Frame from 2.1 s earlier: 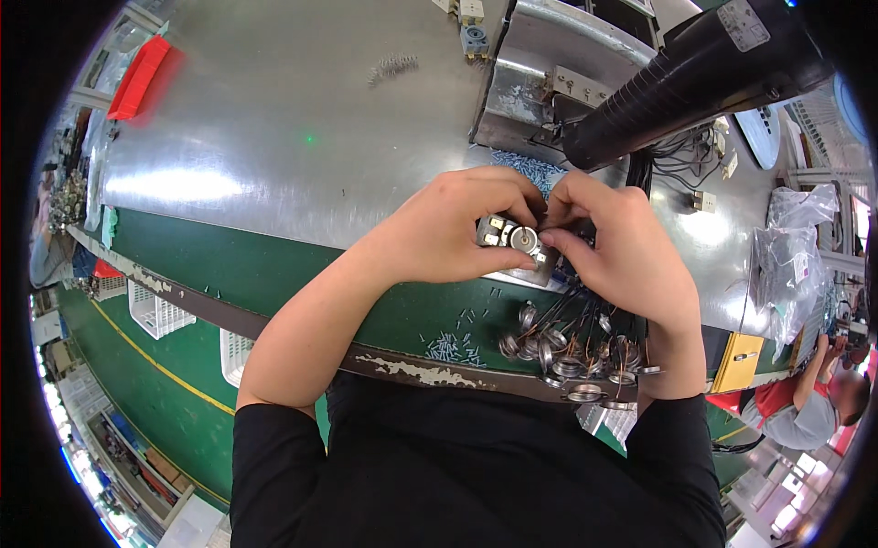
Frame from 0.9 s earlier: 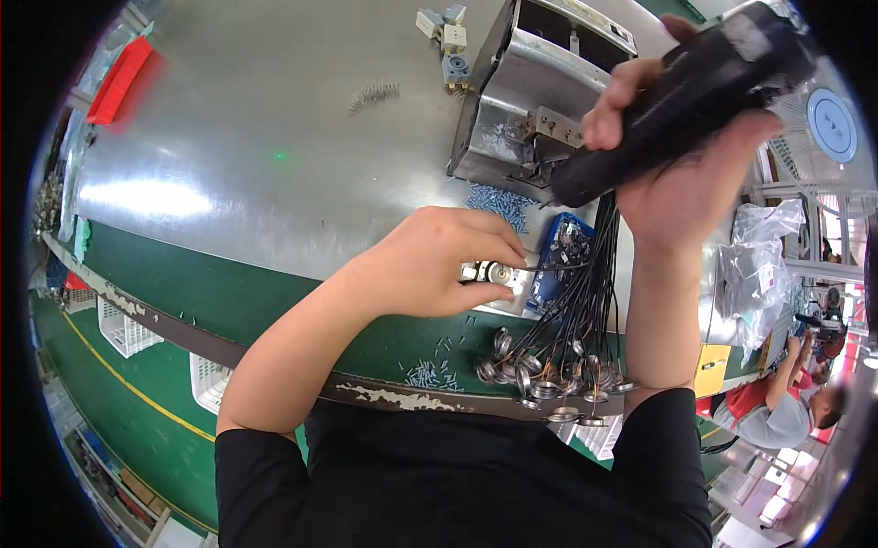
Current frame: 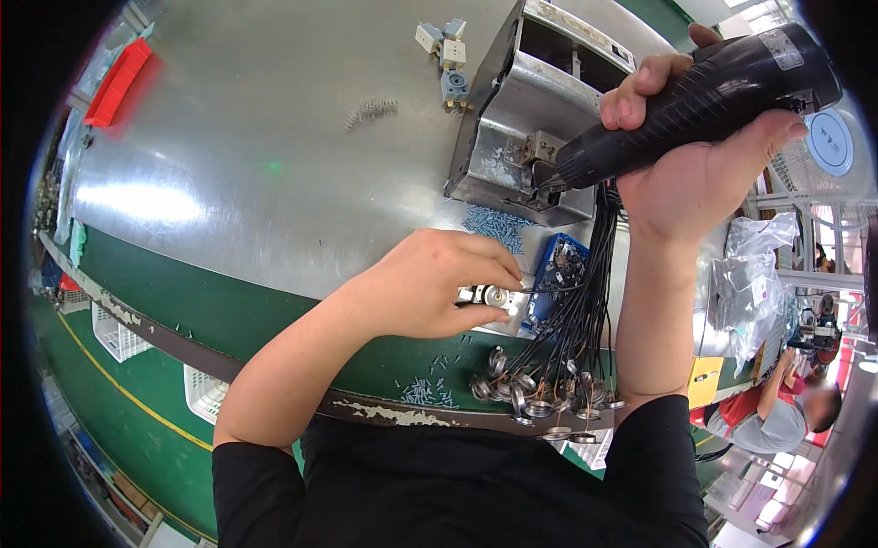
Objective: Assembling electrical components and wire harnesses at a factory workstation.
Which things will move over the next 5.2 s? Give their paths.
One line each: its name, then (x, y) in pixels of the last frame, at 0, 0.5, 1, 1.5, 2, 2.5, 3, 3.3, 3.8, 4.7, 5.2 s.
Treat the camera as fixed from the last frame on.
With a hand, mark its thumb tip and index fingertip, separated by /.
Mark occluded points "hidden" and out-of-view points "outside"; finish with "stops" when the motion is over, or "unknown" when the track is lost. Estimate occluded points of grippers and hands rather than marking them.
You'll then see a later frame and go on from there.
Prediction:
black electric screwdriver: (697, 104) (701, 121) (687, 270) (675, 303) (669, 322) (739, 150) (703, 112) (697, 114) (702, 109) (695, 196) (639, 244)
right hand: (810, 154)/(680, 27) (815, 182)/(669, 37) (796, 385)/(676, 121) (751, 425)/(649, 199) (721, 456)/(636, 282) (832, 283)/(748, 68) (817, 165)/(679, 32) (813, 160)/(667, 33) (816, 157)/(673, 30) (837, 320)/(676, 47) (801, 337)/(612, 71)

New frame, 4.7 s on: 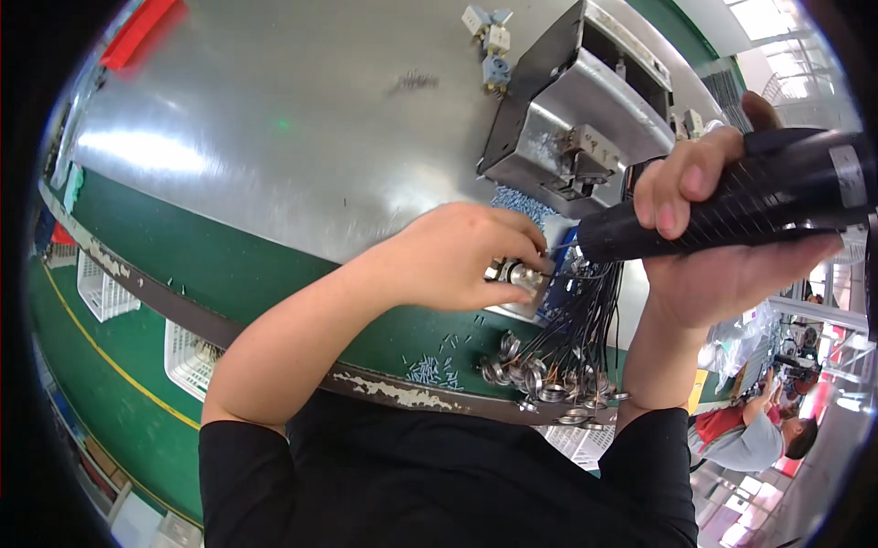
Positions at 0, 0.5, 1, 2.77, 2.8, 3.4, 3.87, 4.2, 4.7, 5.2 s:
black electric screwdriver: (727, 196) (676, 231) (665, 238) (704, 161) stops
thermostat assembly with metal cap and wire: (513, 273) (520, 274) (519, 273) (515, 301) (514, 301) (513, 297) (531, 281) (526, 283) (720, 150) hidden
left hand: (522, 299)/(537, 269) (518, 297)/(527, 267) (525, 302)/(530, 269) (520, 316)/(534, 293) (519, 316)/(533, 293) (520, 317)/(533, 292) (531, 298)/(544, 271) (527, 300)/(544, 264) (531, 336)/(535, 303) (528, 331)/(533, 312)
right hand: (838, 303)/(729, 74) (810, 316)/(681, 81) (796, 331)/(673, 102) (717, 252)/(694, 203) (707, 254)/(686, 223) (545, 331)/(551, 293) (546, 308)/(558, 271) (544, 303)/(560, 269) (712, 148)/(703, 159) (647, 236)/(651, 251)

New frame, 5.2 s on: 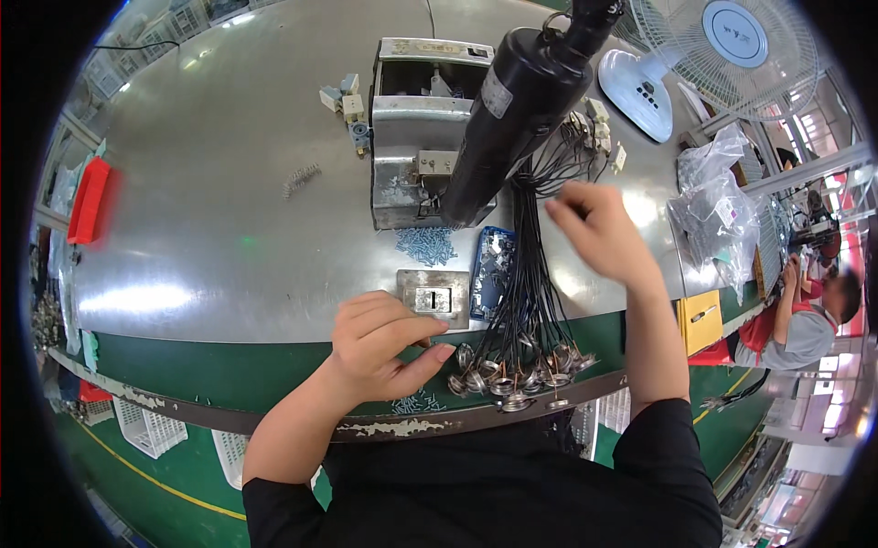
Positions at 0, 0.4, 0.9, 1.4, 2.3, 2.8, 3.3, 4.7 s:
round metal capsule with black wire: hidden hidden hidden (542, 327) (557, 305) (451, 244) (428, 281) (469, 297)
left hand: (449, 343)/(441, 326) (452, 341)/(448, 330) (458, 339)/(454, 330) (539, 379)/(545, 337) (523, 325)/(540, 291) (425, 203)/(470, 229) (444, 250)/(448, 284) (464, 312)/(468, 287)
right hand: (551, 205)/(567, 215) (529, 234)/(544, 242) (542, 218)/(552, 238) (547, 291)/(544, 288) (582, 261)/(573, 218) (492, 234)/(486, 217) (477, 275)/(471, 267) (477, 307)/(493, 285)

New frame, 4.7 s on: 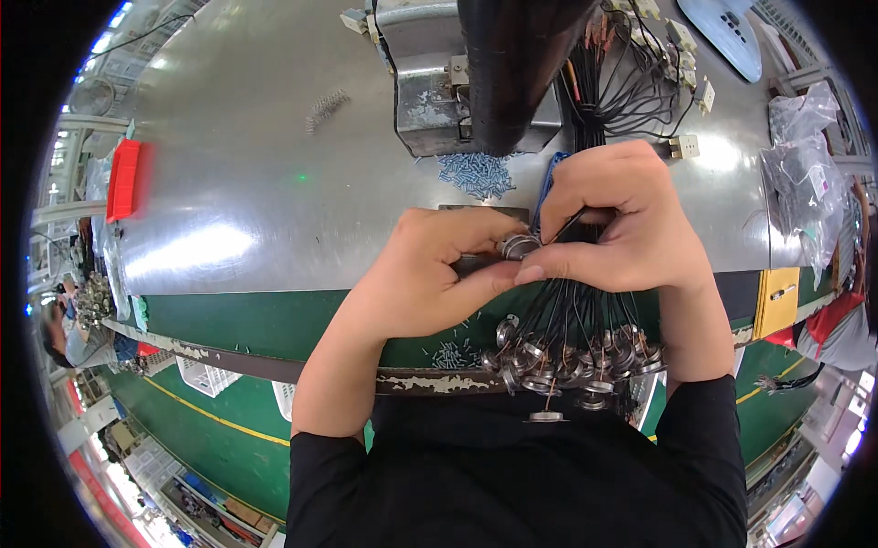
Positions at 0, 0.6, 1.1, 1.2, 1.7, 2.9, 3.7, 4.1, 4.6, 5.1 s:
round metal capsule with black wire: (520, 247) (508, 249) (519, 244) (507, 233) (478, 184) (481, 199) (581, 217) (567, 241) (608, 242) (619, 233)
gray and white thermostat switch body: (354, 21) (354, 21) (354, 21) (354, 21) (354, 21) (354, 21) (354, 21) (354, 22) (283, 27) (351, 215)
left hand: (515, 263)/(522, 231) (521, 270)/(529, 250) (520, 249)/(533, 236) (492, 230)/(522, 219) (490, 184)/(490, 165) (481, 210)/(492, 182) (311, 133)/(299, 115) (337, 36)/(353, 10) (280, 38)/(278, 29) (374, 249)/(324, 191)
right hand: (529, 263)/(552, 235) (516, 258)/(535, 230) (526, 227)/(526, 207) (533, 205)/(507, 180) (530, 213)/(486, 172) (524, 213)/(497, 179) (602, 222)/(618, 214) (594, 234)/(588, 222) (601, 211)/(615, 205) (600, 211)/(609, 191)

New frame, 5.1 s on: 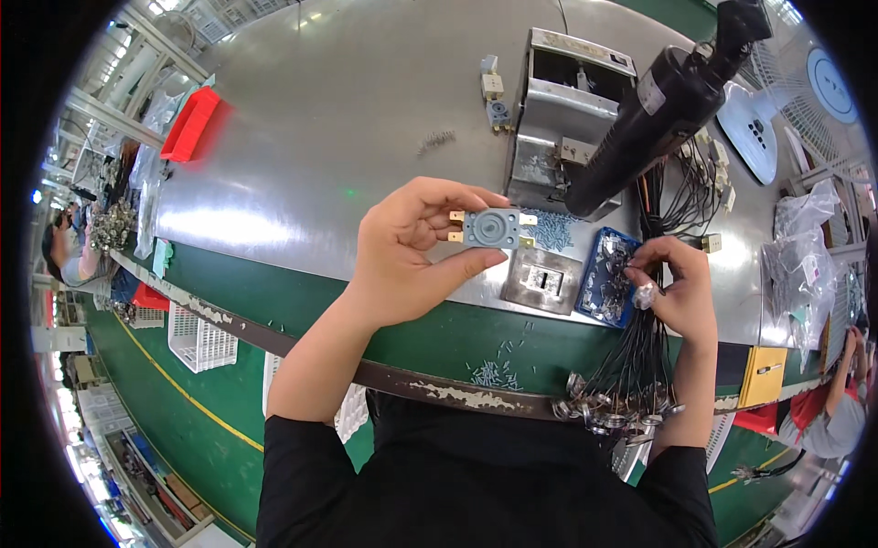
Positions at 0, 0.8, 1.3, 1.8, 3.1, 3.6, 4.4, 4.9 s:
round metal capsule with black wire: (645, 295) (669, 297) (666, 301) (608, 298) (589, 271) (591, 236) (551, 278) (550, 284)
gray and white thermostat switch body: (491, 229) (538, 283) (549, 285) (549, 285) (543, 284) (553, 290) (539, 279) (536, 280)
left hand: (495, 259)/(481, 204) (538, 297)/(547, 277) (413, 168)/(405, 158) (439, 169)/(437, 159) (547, 302)/(549, 278) (577, 273)/(593, 223) (548, 294)/(556, 262) (545, 300)/(555, 272)
right hand: (634, 277)/(643, 262) (638, 278)/(640, 265) (639, 276)/(637, 268) (619, 294)/(603, 276) (608, 282)/(607, 267) (611, 249)/(607, 239) (591, 287)/(578, 274) (587, 295)/(574, 282)

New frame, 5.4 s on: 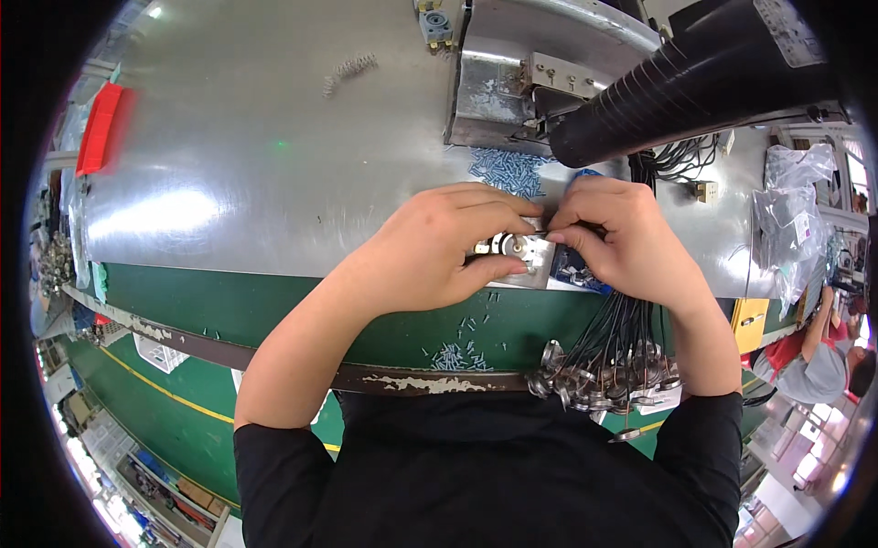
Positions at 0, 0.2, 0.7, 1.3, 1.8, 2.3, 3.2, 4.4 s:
black electric screwdriver: (693, 82) (693, 82) (693, 82) (693, 82) (693, 82) (693, 82) (740, 31) (743, 42)
right hand: (561, 233)/(562, 228) (561, 242)/(560, 237) (571, 233)/(564, 222) (557, 250)/(556, 243) (550, 238)/(551, 205) (661, 222)/(697, 180) unknown

